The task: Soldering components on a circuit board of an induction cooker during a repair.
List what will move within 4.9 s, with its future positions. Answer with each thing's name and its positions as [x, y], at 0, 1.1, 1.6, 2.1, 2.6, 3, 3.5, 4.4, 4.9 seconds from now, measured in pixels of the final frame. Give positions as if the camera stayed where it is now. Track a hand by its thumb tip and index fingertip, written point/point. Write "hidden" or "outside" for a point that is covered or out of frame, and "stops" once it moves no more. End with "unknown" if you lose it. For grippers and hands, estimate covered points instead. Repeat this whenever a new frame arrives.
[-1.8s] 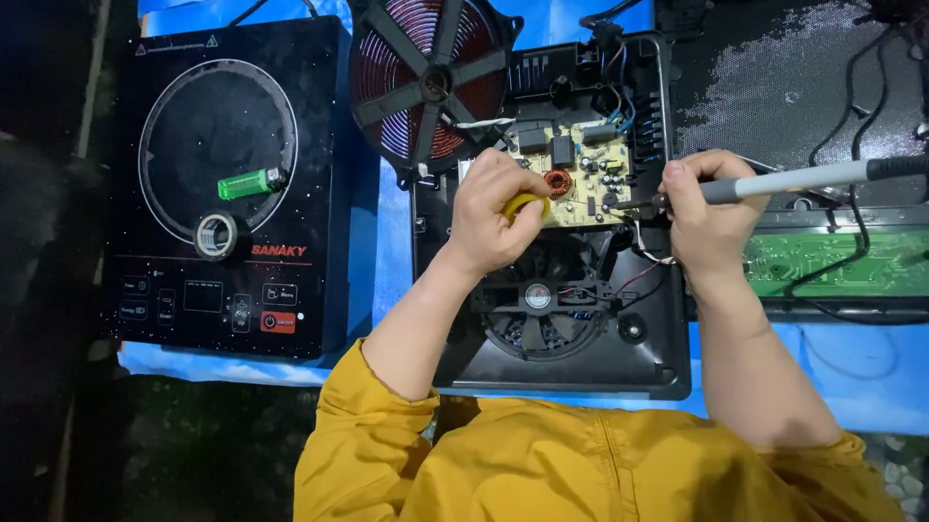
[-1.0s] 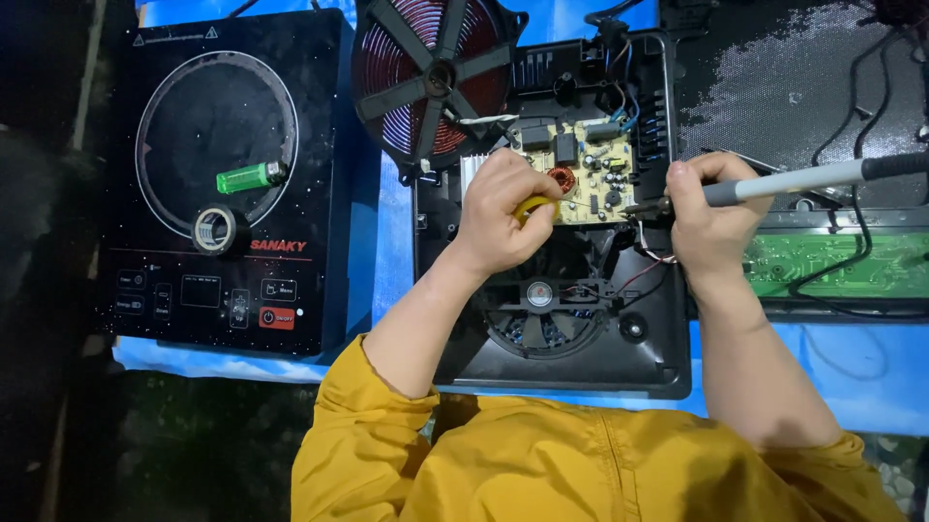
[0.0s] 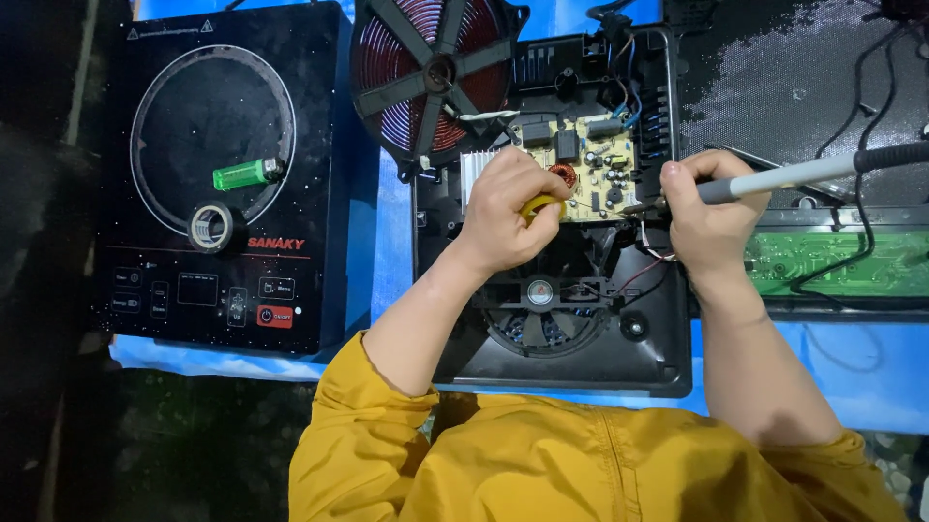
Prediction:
gray and white soldering iron: [749, 186] [751, 187] [752, 186] [732, 193] [733, 195] [731, 195] [741, 195] [743, 188] [734, 190]
yellow solder wire spool: [541, 207] [527, 203] [518, 196] [531, 203] [532, 203] [532, 203] [530, 206] stops
left hand: [551, 205]/[560, 199] [537, 200]/[544, 196] [531, 193]/[539, 186] [541, 199]/[551, 190] [547, 196]/[559, 191] [551, 196]/[560, 192] [549, 201]/[559, 195] [537, 209]/[545, 204] [533, 206]/[543, 202]
right hand: [671, 170]/[678, 184] [669, 173]/[675, 184] [667, 171]/[676, 179] [647, 180]/[661, 186] [649, 172]/[663, 191] [647, 167]/[661, 186] [655, 169]/[668, 196] [658, 180]/[666, 186] [648, 183]/[657, 188]

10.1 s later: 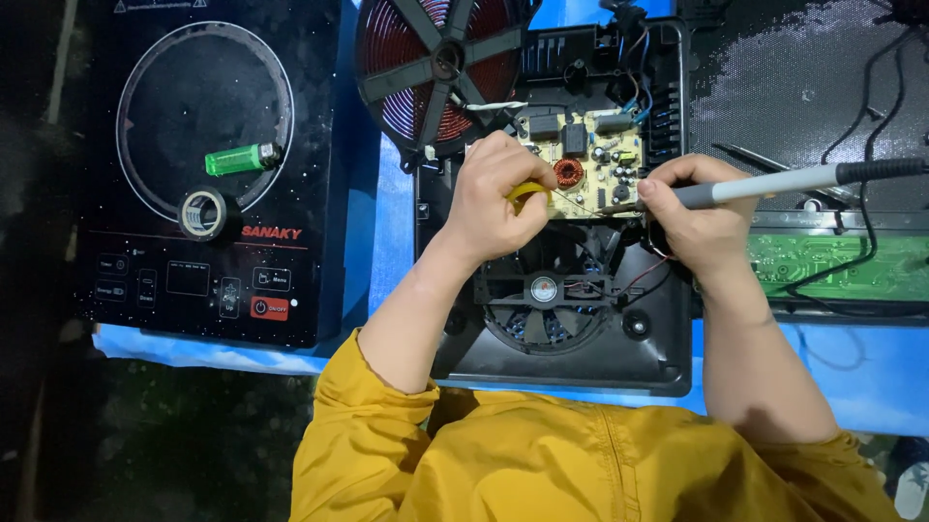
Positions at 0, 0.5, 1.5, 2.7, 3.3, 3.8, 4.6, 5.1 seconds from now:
gray and white soldering iron: [732, 190] [723, 195] [720, 195] [721, 193] [716, 199] stops
yellow solder wire spool: [527, 194] [513, 184] [517, 186] [516, 189] [506, 180] stops
left hand: [536, 196]/[546, 190] [522, 183]/[531, 178] [530, 184]/[539, 179] [530, 187]/[540, 184] [518, 181]/[528, 178] stops
right hand: [644, 186]/[651, 188] [634, 196]/[644, 189] [625, 195]/[644, 192] [626, 201]/[641, 203] [621, 208]/[640, 196] stops

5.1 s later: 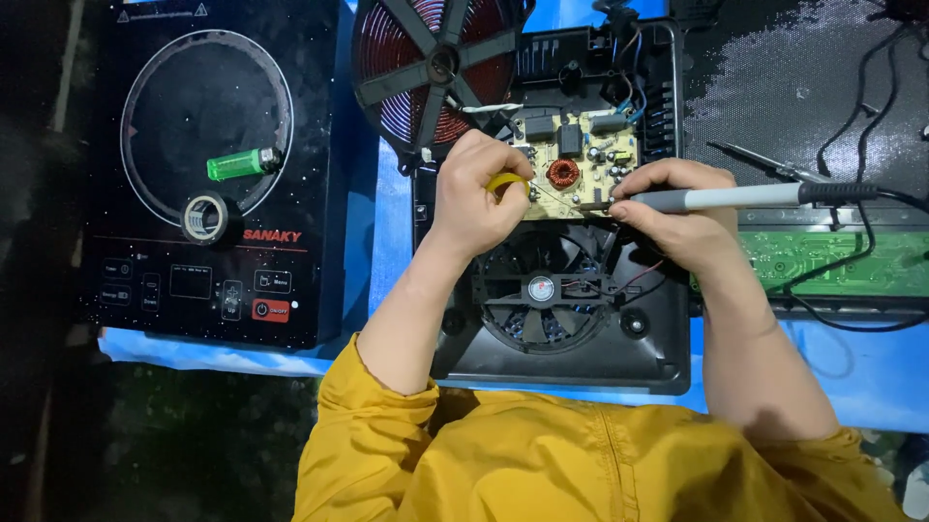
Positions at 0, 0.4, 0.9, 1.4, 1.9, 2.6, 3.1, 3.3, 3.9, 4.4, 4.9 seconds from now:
gray and white soldering iron: [704, 199] [720, 191] [721, 190] [731, 191] [719, 191] [714, 193] [721, 191] [717, 192] stops
right hand: [610, 209]/[627, 198] [623, 190]/[642, 188] [623, 189]/[641, 189] [636, 178]/[652, 182] [626, 184]/[642, 186] [624, 182]/[639, 185] [629, 180]/[643, 184] [625, 182]/[641, 183] stops

